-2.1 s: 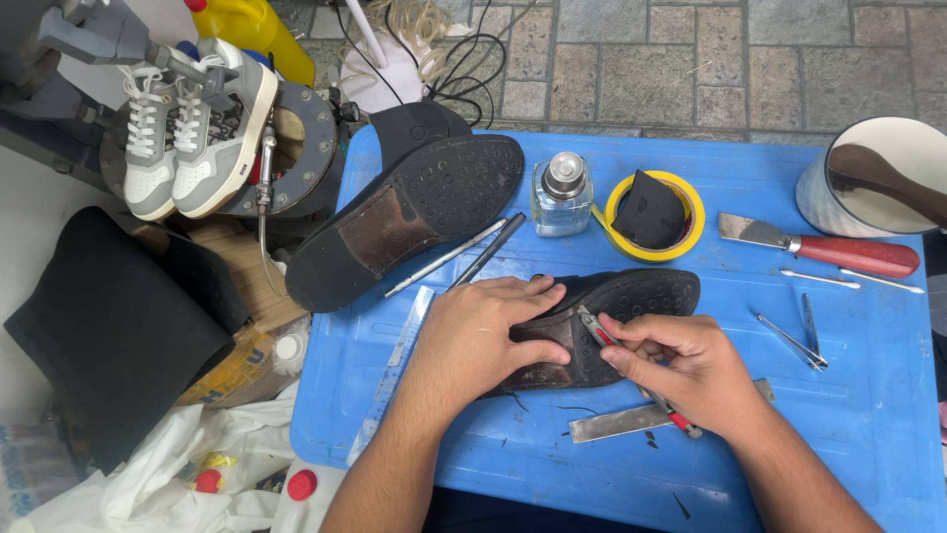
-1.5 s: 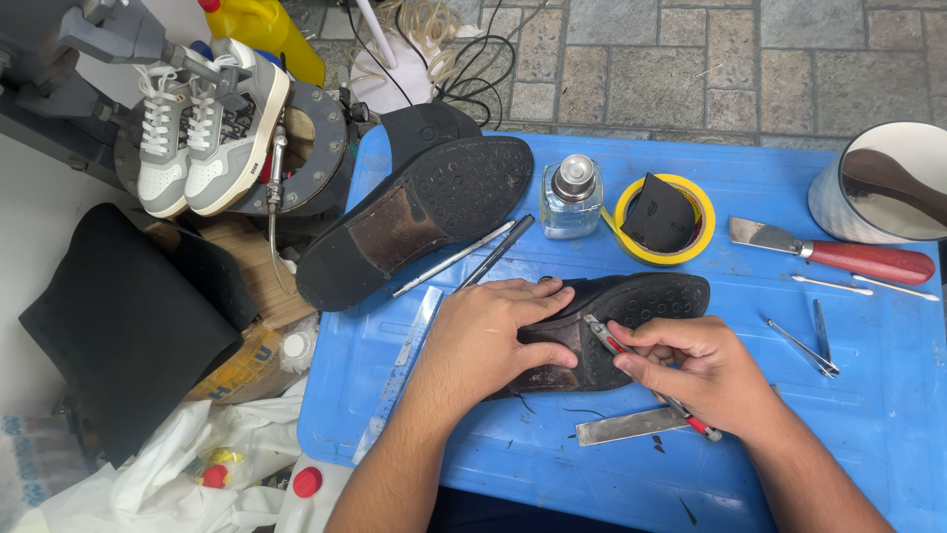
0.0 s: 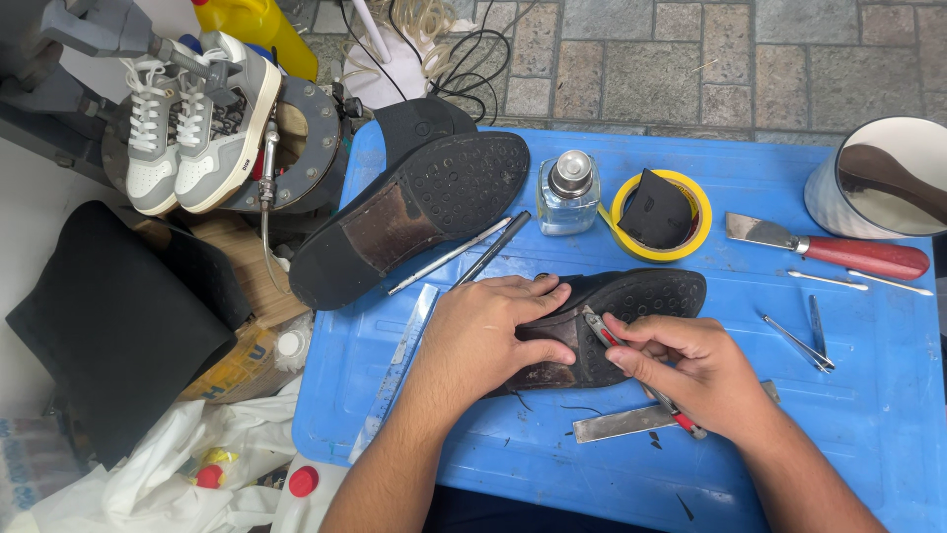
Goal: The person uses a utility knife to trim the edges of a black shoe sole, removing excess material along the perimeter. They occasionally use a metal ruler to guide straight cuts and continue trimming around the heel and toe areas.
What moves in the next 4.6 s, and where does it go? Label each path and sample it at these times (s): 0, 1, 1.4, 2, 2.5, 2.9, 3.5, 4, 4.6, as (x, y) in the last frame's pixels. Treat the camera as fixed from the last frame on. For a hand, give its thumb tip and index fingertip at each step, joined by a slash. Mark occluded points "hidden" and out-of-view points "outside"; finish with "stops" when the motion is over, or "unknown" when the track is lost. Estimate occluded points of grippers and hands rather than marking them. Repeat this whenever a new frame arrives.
right hand: (617, 360)/(605, 334) (621, 358)/(608, 327) (615, 361)/(604, 337) (621, 366)/(616, 352) (621, 358)/(607, 329) (612, 361)/(604, 334) (616, 370)/(612, 349) (621, 361)/(608, 334) (614, 368)/(608, 347)

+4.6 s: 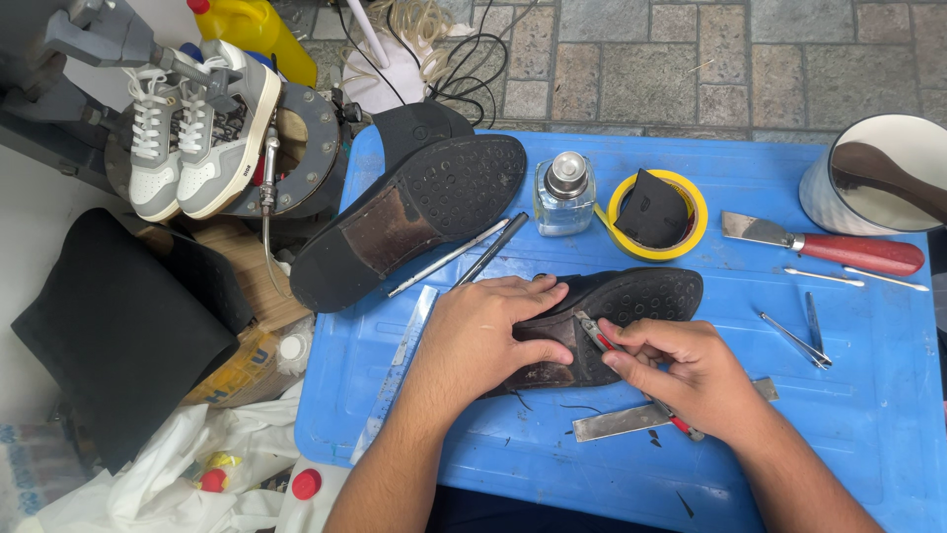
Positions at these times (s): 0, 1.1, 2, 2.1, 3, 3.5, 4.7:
left hand: (572, 366)/(563, 292) (587, 317)/(577, 299) (564, 278)/(560, 277) (545, 262)/(545, 266) (574, 380)/(550, 337) (571, 385)/(546, 338) (560, 333)/(564, 299)
right hand: (611, 365)/(605, 344) (634, 344)/(630, 316) (624, 348)/(617, 316) (625, 349)/(617, 315) (635, 381)/(637, 352) (628, 380)/(626, 353) (610, 355)/(601, 323)

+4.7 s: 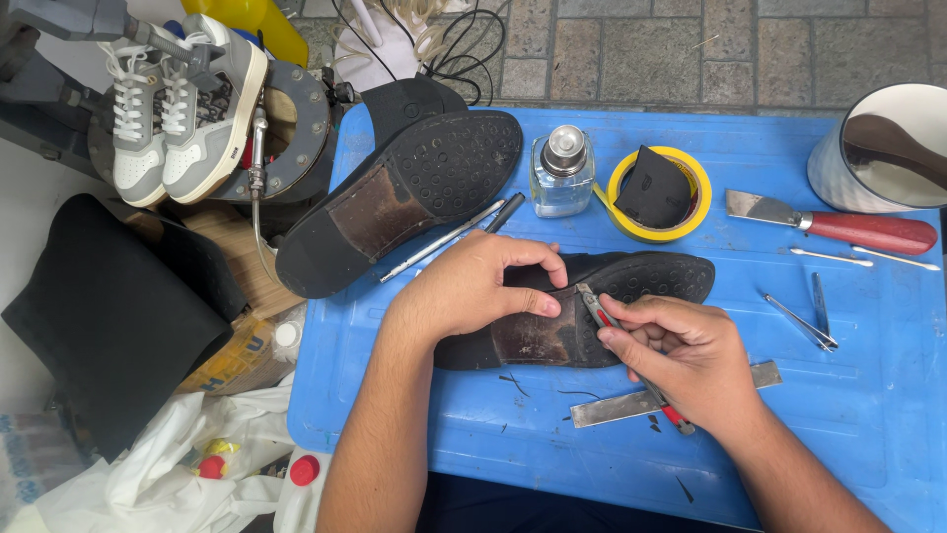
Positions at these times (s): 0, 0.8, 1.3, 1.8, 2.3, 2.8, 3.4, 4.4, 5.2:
red and silver utility knife: (635, 358) (642, 360) (636, 357) (636, 362) (642, 363) (632, 361) (639, 363) (595, 357) (594, 357)
left hand: (557, 318)/(561, 283) (553, 320)/(559, 283) (555, 320)/(559, 283) (553, 321)/(559, 284) (555, 322)/(561, 285) (556, 322)/(559, 285) (553, 323)/(559, 285) (560, 323)/(545, 296) (557, 326)/(545, 298)
right hand: (609, 340)/(599, 308) (613, 344)/(602, 318) (608, 339)/(599, 309) (604, 346)/(598, 316) (615, 345)/(606, 317) (603, 343)/(596, 315) (609, 347)/(604, 326) (575, 351)/(593, 331) (577, 352)/(590, 332)

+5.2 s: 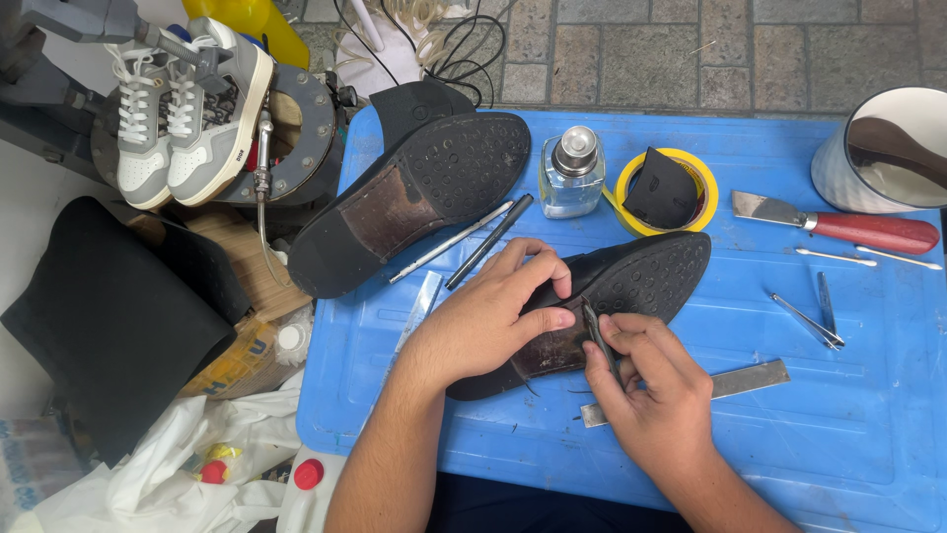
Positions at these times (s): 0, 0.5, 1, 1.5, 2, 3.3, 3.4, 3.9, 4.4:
red and silver utility knife: (605, 354) (606, 354) (605, 354) (605, 353) (605, 353) (649, 366) stops
left hand: (569, 322)/(556, 296) (571, 323)/(558, 296) (572, 323)/(557, 297) (571, 323)/(557, 294) (570, 321)/(557, 295) (560, 368)/(561, 332) stops
right hand: (588, 349)/(601, 329) (592, 348)/(605, 329) (590, 349)/(602, 327) (588, 347)/(603, 327) (585, 347)/(597, 327) (630, 369)/(633, 342) (628, 364)/(633, 343) (630, 372)/(628, 351) (626, 373)/(627, 351)

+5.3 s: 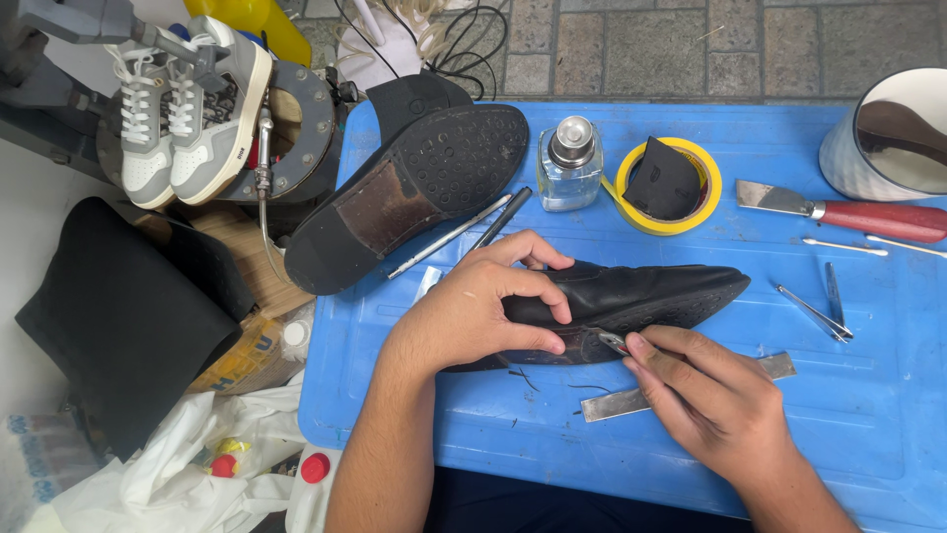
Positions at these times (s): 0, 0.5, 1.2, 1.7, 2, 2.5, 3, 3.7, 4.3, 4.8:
red and silver utility knife: (651, 361) (643, 357) (643, 355) (646, 354) (641, 357) (640, 357) (638, 358) (606, 361) stops
left hand: (558, 357)/(561, 320) (559, 353)/(561, 317) (557, 353)/(562, 314) (557, 352)/(562, 315) (557, 351)/(562, 314) (557, 352)/(562, 313) (555, 348)/(560, 312) (567, 335)/(551, 302) stops
right hand: (630, 357)/(634, 337) (622, 358)/(625, 334) (626, 358)/(628, 340) (627, 353)/(630, 333) (620, 356)/(625, 336) (617, 359)/(622, 339) (622, 360)/(624, 343) (588, 355)/(603, 334) stops

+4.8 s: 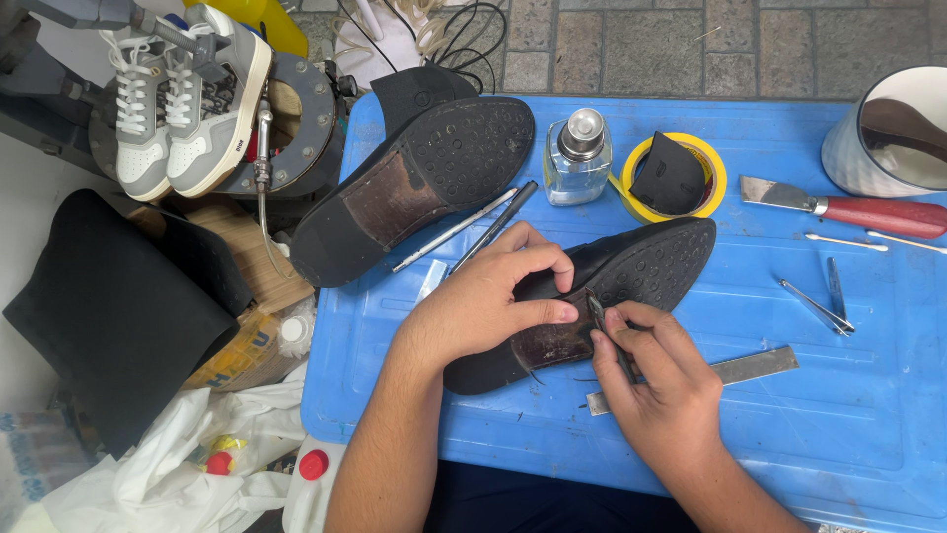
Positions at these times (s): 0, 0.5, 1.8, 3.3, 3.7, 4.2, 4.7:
red and silver utility knife: (616, 348) (613, 347) (615, 350) (655, 326) (651, 328) (650, 328) (653, 312)
left hand: (573, 320)/(559, 291) (573, 319)/(559, 290) (573, 319)/(557, 291) (569, 327)/(559, 289) (568, 336)/(561, 297) (571, 336)/(564, 296) (586, 301)/(585, 271)
right hand: (596, 335)/(606, 319) (593, 334)/(602, 323) (592, 340)/(601, 327) (630, 329)/(633, 301) (624, 335)/(628, 312) (627, 334)/(634, 316) (638, 320)/(642, 289)

